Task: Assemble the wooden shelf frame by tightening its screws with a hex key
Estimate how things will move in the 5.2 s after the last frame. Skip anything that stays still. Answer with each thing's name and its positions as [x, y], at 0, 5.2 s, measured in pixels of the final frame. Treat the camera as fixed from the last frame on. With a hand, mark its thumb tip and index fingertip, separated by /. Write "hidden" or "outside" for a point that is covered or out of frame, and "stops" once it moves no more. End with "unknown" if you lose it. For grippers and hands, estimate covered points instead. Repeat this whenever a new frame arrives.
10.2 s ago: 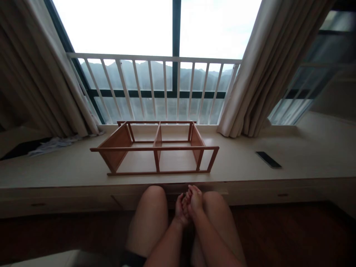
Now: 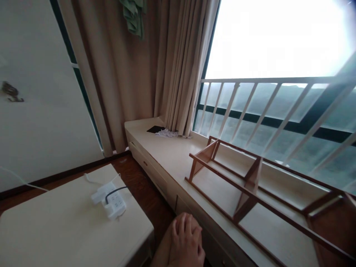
left hand: [205, 249]/[201, 229] [209, 210]/[212, 205]

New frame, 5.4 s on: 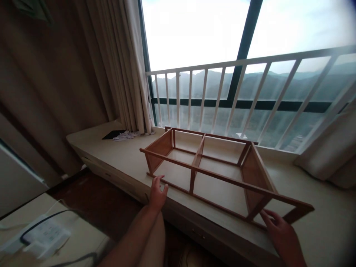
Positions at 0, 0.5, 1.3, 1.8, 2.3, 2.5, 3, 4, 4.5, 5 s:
left hand: [166, 184]/[165, 176] [180, 180]/[180, 173] [192, 191]/[191, 187] [195, 191]/[190, 189] [194, 193]/[191, 194] [194, 196]/[190, 198] [189, 194]/[184, 197] [189, 193]/[184, 196] [190, 190]/[185, 194] [192, 187]/[185, 191]
right hand: [263, 212]/[262, 214] [256, 215]/[255, 212] [247, 220]/[252, 225] [245, 214]/[250, 221] [249, 219]/[252, 225] [253, 223]/[257, 230] [254, 222]/[260, 235] [260, 223]/[267, 237] [266, 219]/[275, 236] [275, 215]/[287, 236]

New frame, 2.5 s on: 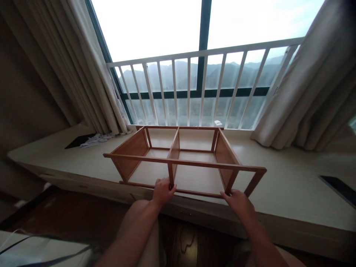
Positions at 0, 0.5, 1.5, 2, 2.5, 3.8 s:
wooden shelf frame: [174, 156] [169, 155] [169, 155] [168, 153] [169, 152] [171, 141]
left hand: [175, 184]/[172, 187] [170, 183]/[166, 187] [169, 182]/[165, 186] [169, 179]/[165, 184] [169, 177]/[164, 182] [172, 150]/[165, 155]
right hand: [223, 191]/[226, 196] [221, 191]/[227, 198] [225, 190]/[231, 198] [228, 185]/[235, 195] [232, 180]/[241, 193] [242, 152]/[250, 160]

